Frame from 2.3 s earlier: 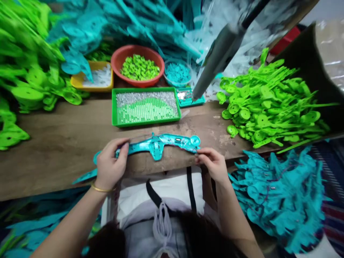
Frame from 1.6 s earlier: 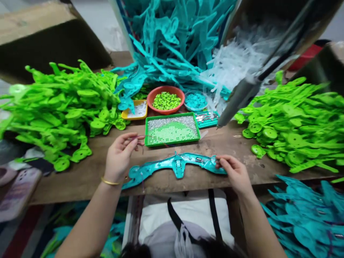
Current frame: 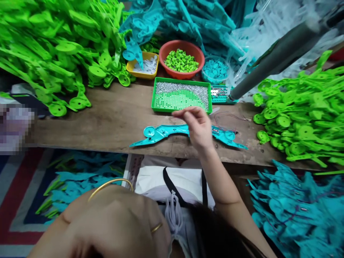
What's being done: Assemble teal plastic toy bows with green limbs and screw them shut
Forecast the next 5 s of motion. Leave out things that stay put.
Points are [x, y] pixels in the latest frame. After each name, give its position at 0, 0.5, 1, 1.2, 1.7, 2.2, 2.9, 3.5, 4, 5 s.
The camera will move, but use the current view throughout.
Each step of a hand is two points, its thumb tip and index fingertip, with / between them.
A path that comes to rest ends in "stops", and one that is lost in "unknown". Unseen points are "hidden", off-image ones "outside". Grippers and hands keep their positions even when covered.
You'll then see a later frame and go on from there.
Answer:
teal plastic bow body: [188, 132] [188, 132] [188, 132] [188, 132] [196, 130] [196, 130] [196, 130] [196, 130] [195, 131] [194, 133]
thin red wire: [215, 122] [218, 130] [200, 134] [200, 140] [200, 131] [199, 129] [198, 130] [195, 129] [194, 130] [192, 132]

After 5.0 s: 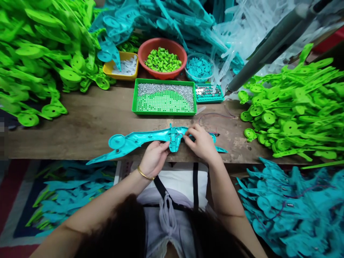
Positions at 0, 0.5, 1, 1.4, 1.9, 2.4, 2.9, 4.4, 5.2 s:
teal plastic bow body: [174, 137] [172, 136] [170, 136] [173, 138] [174, 137] [170, 136] [169, 136] [174, 139] [182, 143]
thin red wire: [180, 133] [179, 132] [176, 133] [174, 134] [175, 133] [168, 133] [164, 133] [159, 136] [159, 139]
left hand: [174, 140]/[174, 134] [176, 143]/[175, 138] [177, 145]/[174, 140] [165, 141]/[164, 142] [168, 138]/[166, 140] [151, 133]/[155, 133] [150, 130]/[154, 131] [125, 124]/[128, 122] [126, 136]/[127, 131]
right hand: [186, 135]/[186, 138] [186, 135]/[186, 138] [179, 139]/[180, 139] [180, 135]/[181, 137] [179, 135]/[181, 136] [181, 138]/[175, 137] [179, 141]/[175, 141] [199, 152]/[206, 139] [235, 149]/[231, 142]

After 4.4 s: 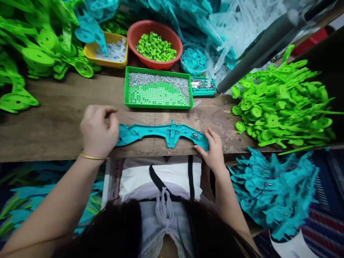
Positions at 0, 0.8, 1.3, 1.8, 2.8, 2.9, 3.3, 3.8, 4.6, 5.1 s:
teal plastic bow body: [171, 133] [180, 137] [182, 137] [175, 136] [181, 130] [181, 129] [182, 130] [180, 131] [194, 125] [188, 125]
green plastic bow limb: hidden hidden hidden hidden hidden hidden outside [49, 72] [140, 119] [131, 122]
thin red wire: [156, 130] [156, 133] [128, 127] [109, 117] [163, 123] [163, 123] [164, 123] [165, 123] [182, 114] [178, 117]
left hand: [118, 118]/[122, 115] [120, 131]/[121, 126] [54, 116]/[56, 109] [74, 103]/[81, 95] unknown
right hand: [196, 145]/[203, 132] [231, 141]/[228, 135] [221, 136]/[218, 129] [113, 123]/[108, 126] [167, 128]/[165, 124] [167, 127]/[165, 124] [167, 127]/[165, 124] [168, 127]/[164, 124] [183, 117]/[179, 115] [180, 118]/[179, 115]

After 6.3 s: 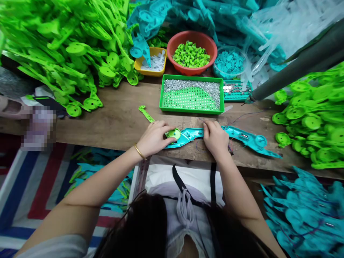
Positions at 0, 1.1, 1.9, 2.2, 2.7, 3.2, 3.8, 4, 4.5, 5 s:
teal plastic bow body: [213, 133] [209, 127] stops
green plastic bow limb: [157, 125] [155, 124] [155, 122] [155, 123] [155, 124] [156, 131] [158, 132] [158, 133] [157, 131] [160, 133]
thin red wire: [201, 125] [158, 121] [156, 124] [156, 125] [156, 122] [158, 129] [159, 130] [159, 130] [159, 130] [162, 133]
left hand: [176, 138]/[176, 128] [145, 116]/[149, 117] [147, 117]/[150, 119] [146, 123]/[150, 116] [151, 127]/[158, 119] [151, 128]/[154, 127] [154, 126]/[154, 128] stops
right hand: [205, 125]/[204, 123] [161, 124]/[162, 125] [159, 132]/[159, 131] [160, 130]/[158, 130] [157, 122]/[156, 123] [163, 132]/[163, 133] [163, 131]/[163, 134] [164, 132]/[164, 135] [162, 134]/[164, 134] [169, 142]/[171, 144]

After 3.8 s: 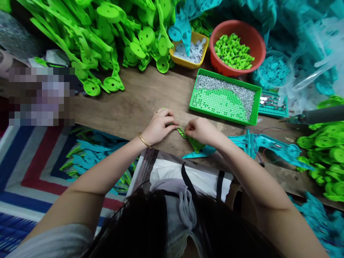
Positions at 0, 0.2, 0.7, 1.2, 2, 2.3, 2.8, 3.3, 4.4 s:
teal plastic bow body: [249, 143] [249, 143] [249, 143] [249, 143] [249, 143] [249, 143] [249, 143] [249, 143] [262, 146]
thin red wire: [183, 130] [182, 130] [183, 129] [187, 135] [198, 140] [201, 141] [201, 140] [205, 141] [219, 144]
left hand: [178, 125]/[177, 126] [178, 125]/[177, 126] [178, 125]/[177, 126] [180, 127]/[180, 127] [185, 146]/[191, 143] [186, 146]/[191, 143] [186, 144]/[191, 143] [191, 146]/[195, 142] [215, 157]/[215, 143]
right hand: [188, 132]/[187, 135] [188, 133]/[186, 136] [184, 134]/[186, 135] [192, 145]/[191, 146] [206, 140]/[206, 141] [210, 141]/[210, 143] [208, 138]/[206, 139] [210, 138]/[209, 139] [218, 144]/[216, 146]

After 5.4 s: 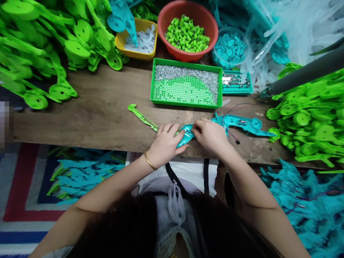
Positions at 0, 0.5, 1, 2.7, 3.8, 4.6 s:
green plastic bow limb: [152, 125] [153, 124] [155, 126] [158, 128] [147, 120] [155, 125]
translucent white plastic strip: hidden hidden hidden hidden [144, 122] [151, 129]
thin red wire: [188, 130] [191, 131] [198, 130] [184, 129] stops
left hand: [187, 144]/[186, 132] [185, 147]/[180, 133] [189, 144]/[188, 132] [151, 126]/[152, 117] [125, 111]/[134, 106] [136, 111]/[133, 106]
right hand: [194, 128]/[194, 130] [196, 128]/[195, 130] [201, 127]/[200, 128] unknown

